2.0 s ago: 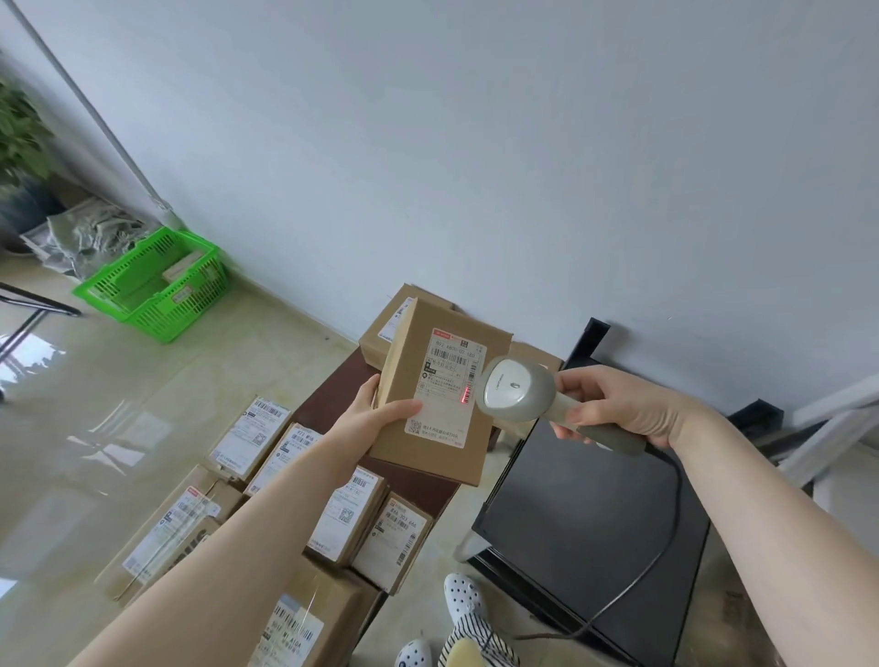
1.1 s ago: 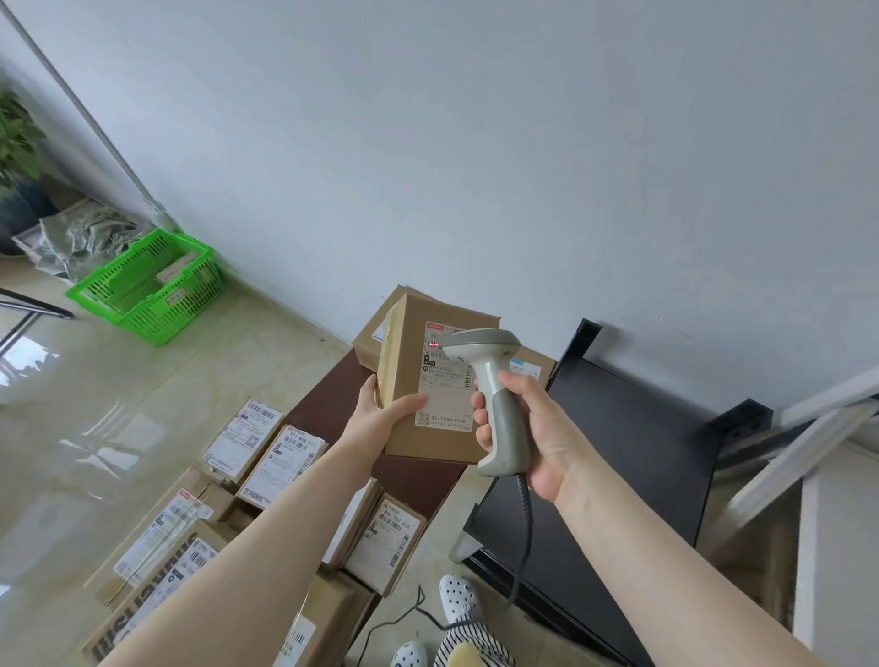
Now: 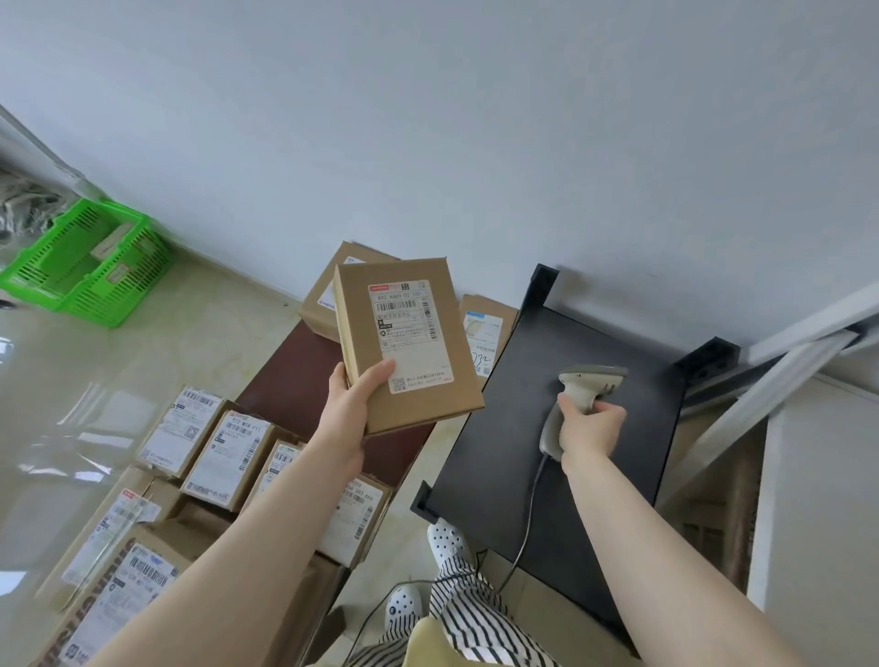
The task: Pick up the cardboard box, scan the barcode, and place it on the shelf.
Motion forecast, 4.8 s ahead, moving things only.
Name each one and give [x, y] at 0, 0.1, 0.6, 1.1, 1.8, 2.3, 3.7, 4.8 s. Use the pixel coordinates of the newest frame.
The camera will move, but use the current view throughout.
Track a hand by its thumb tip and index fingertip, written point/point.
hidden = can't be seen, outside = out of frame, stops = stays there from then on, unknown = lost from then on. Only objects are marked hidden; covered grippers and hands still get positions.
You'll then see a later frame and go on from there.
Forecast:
cardboard box with red-marked white label: [408, 344] [416, 341] [428, 344] [445, 601] outside outside outside outside
left hand: [392, 365]/[363, 359] [400, 364]/[371, 356] [410, 381]/[383, 361] outside/[393, 608] outside outside outside outside
right hand: [565, 393]/[589, 407] [563, 396]/[588, 410] [568, 379]/[589, 392] outside/[494, 605] outside outside outside outside

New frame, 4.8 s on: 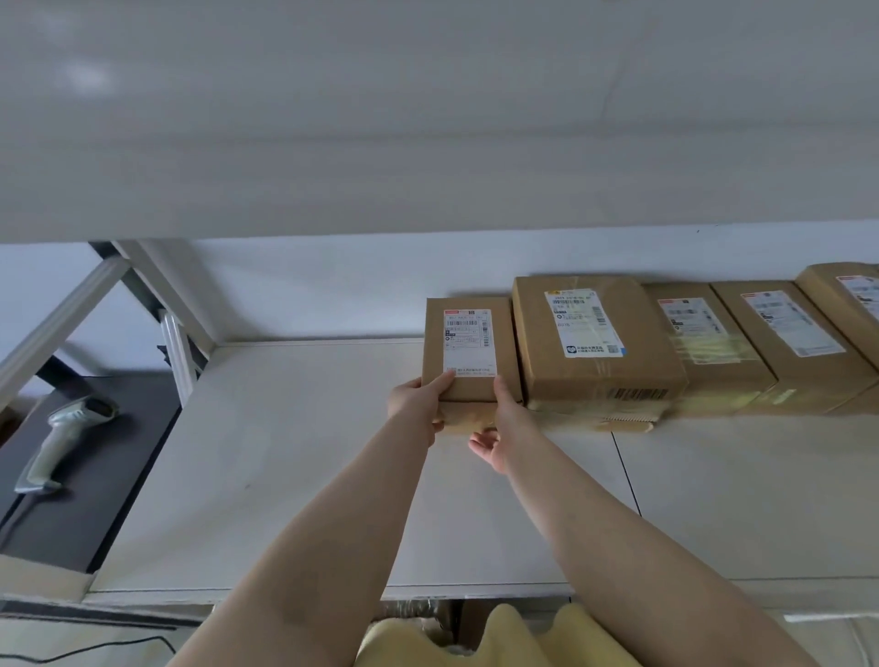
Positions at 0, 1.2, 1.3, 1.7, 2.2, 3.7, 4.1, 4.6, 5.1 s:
small cardboard box with handwritten numbers: [18, 431] [18, 431] [18, 431] [18, 431] [18, 431] [18, 431] [18, 431] [15, 430] outside
left hand: [456, 375]/[444, 382] [411, 406]/[407, 413] [397, 433]/[396, 434] [271, 573]/[265, 564] outside outside outside outside outside
right hand: [493, 373]/[489, 405] [466, 406]/[459, 425] [454, 418]/[447, 431] [362, 487]/[360, 496] [97, 651]/[93, 664] outside outside [14, 457]/[44, 463] outside

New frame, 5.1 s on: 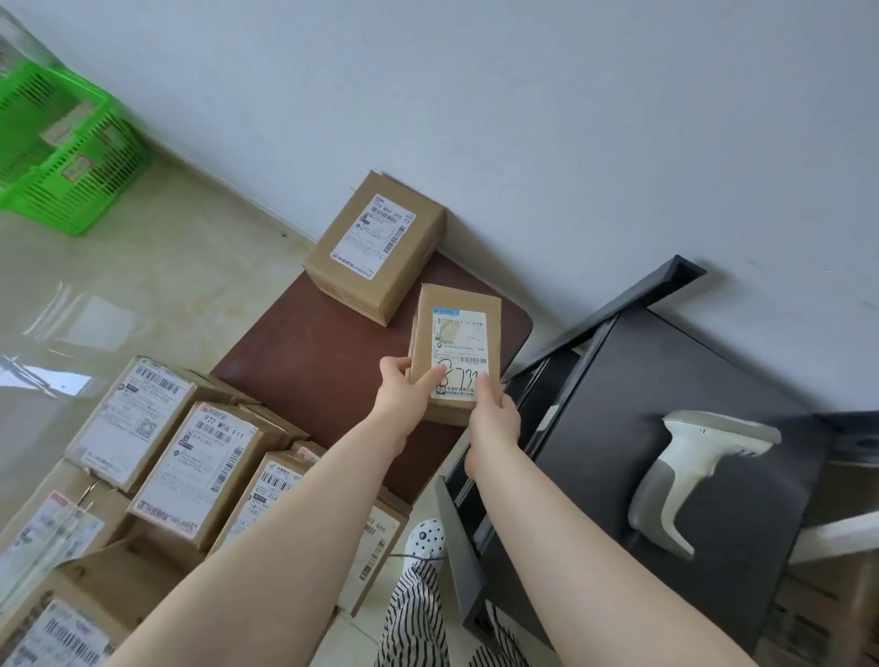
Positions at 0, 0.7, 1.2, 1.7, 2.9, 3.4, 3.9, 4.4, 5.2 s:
gray corded barcode scanner: [688, 466] [688, 466] [694, 462] [705, 449] [679, 510] [711, 468] [680, 455] stops
small cardboard box with handwritten numbers: [456, 352] [597, 379] [560, 422] [520, 431] [499, 406] [497, 425] [523, 409] [630, 505] outside
left hand: [442, 363]/[417, 363] [589, 452]/[498, 365] [540, 479]/[467, 407] [502, 489]/[430, 416] [485, 458]/[405, 399] [479, 479]/[410, 417] [509, 475]/[444, 404] [624, 612]/[530, 485] outside
right hand: [483, 374]/[478, 384] [641, 433]/[618, 404] [682, 484]/[740, 490] [688, 477]/[721, 470] [721, 537]/[655, 543] [711, 470]/[728, 486] [671, 464]/[706, 479] [754, 596]/[712, 557] outside

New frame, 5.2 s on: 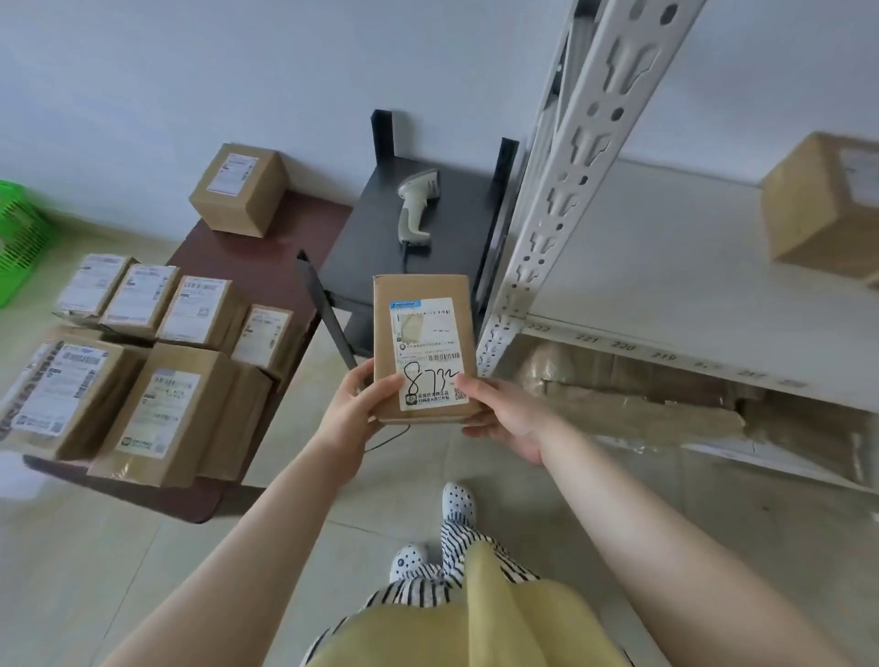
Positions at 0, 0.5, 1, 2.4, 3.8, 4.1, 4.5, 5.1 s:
small cardboard box with handwritten numbers: [424, 348] [545, 361] [668, 333] [700, 228] [711, 207] stops
left hand: [404, 382]/[391, 364] [569, 421]/[526, 383] [781, 377]/[728, 360] [767, 218]/[736, 208] [769, 183]/[711, 198] [731, 228]/[731, 228] [656, 343]/[654, 336] [357, 391]/[354, 383]
right hand: [449, 382]/[444, 393] [612, 433]/[603, 434] [833, 385]/[803, 395] [794, 204]/[764, 234] [790, 190]/[773, 218] [780, 228]/[765, 239] [724, 312]/[721, 315] [450, 341]/[439, 345]

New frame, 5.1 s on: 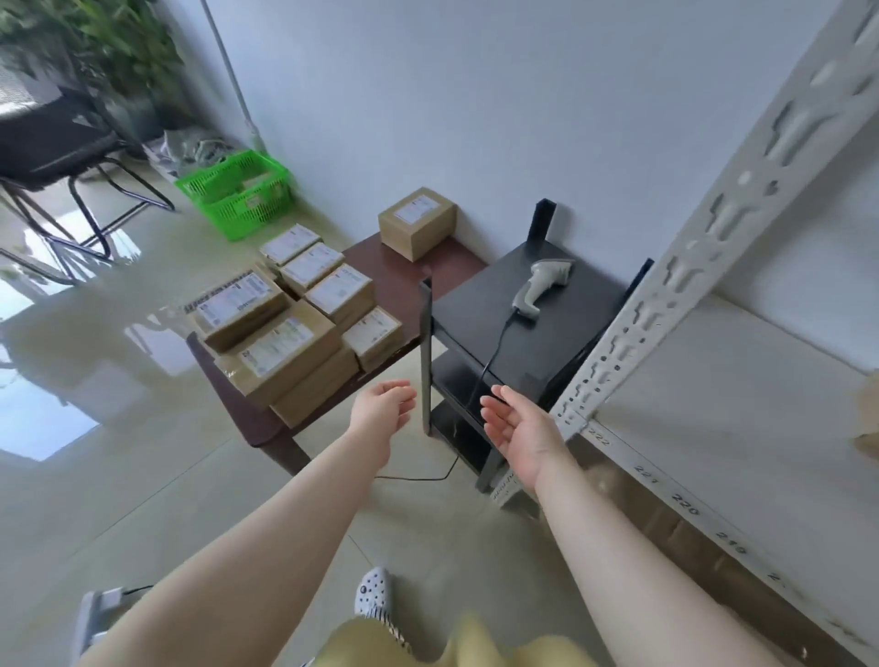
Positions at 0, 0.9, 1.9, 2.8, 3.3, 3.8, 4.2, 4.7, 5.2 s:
gray corded barcode scanner: [538, 283] [538, 283] [538, 283] [538, 283] [538, 283] [539, 284] [539, 260] [491, 186] [484, 177]
cardboard box with white label: [418, 223] [418, 223] [418, 221] [427, 200] [458, 195] [440, 207] [428, 212] [420, 197] [419, 199]
left hand: [407, 394]/[409, 388] [376, 233]/[374, 232] [396, 214]/[379, 211] [415, 190]/[395, 208] [450, 177]/[424, 181] [433, 196]/[404, 196] [423, 207]/[393, 199] [407, 179]/[390, 182] [405, 181]/[388, 185]
right hand: [500, 392]/[491, 392] [442, 218]/[441, 228] [418, 223]/[421, 238] [444, 194]/[449, 193] [474, 200]/[482, 202] [516, 277]/[553, 286] [525, 251]/[537, 259] [492, 173]/[488, 196] [485, 168]/[483, 190]

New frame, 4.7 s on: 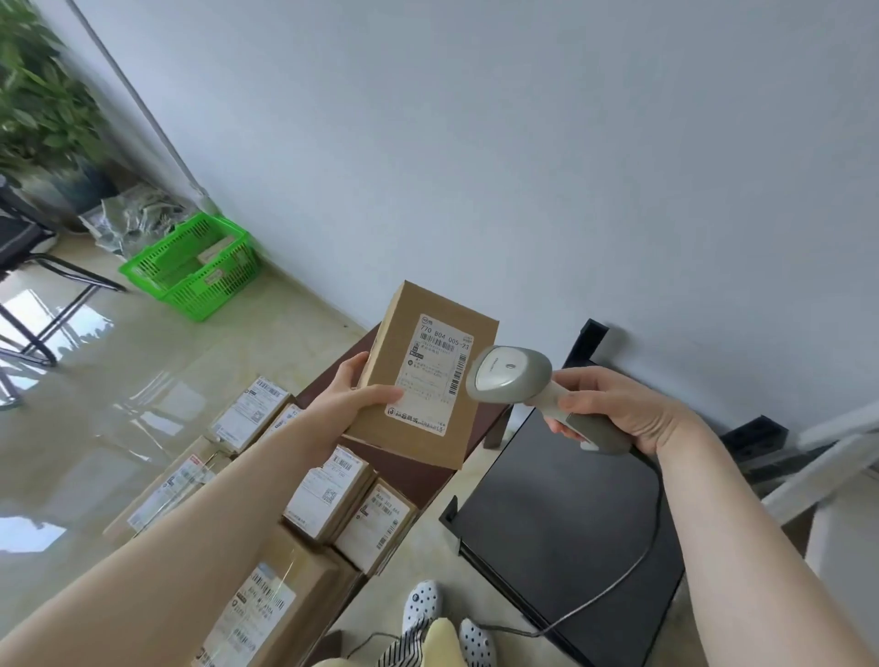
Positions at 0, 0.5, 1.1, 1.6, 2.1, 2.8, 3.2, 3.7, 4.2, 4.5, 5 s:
gray corded barcode scanner: [541, 393] [531, 386] [504, 372] [510, 381] [607, 450] [589, 463] [591, 476] stops
cardboard box with white label: [423, 375] [419, 373] [437, 362] [440, 368] [435, 387] [469, 415] [482, 434] outside outside outside outside
left hand: [405, 398]/[376, 356] [402, 397]/[373, 358] [430, 384]/[386, 355] [436, 388]/[387, 360] [431, 408]/[381, 383] [462, 443]/[409, 401] [471, 469]/[412, 407] outside/[383, 620] outside outside outside
right hand: [551, 405]/[541, 414] [540, 399]/[532, 408] [501, 354]/[472, 371] [512, 363]/[479, 377] [594, 436]/[605, 453] [578, 461]/[589, 481] [583, 442]/[572, 450] outside outside outside outside

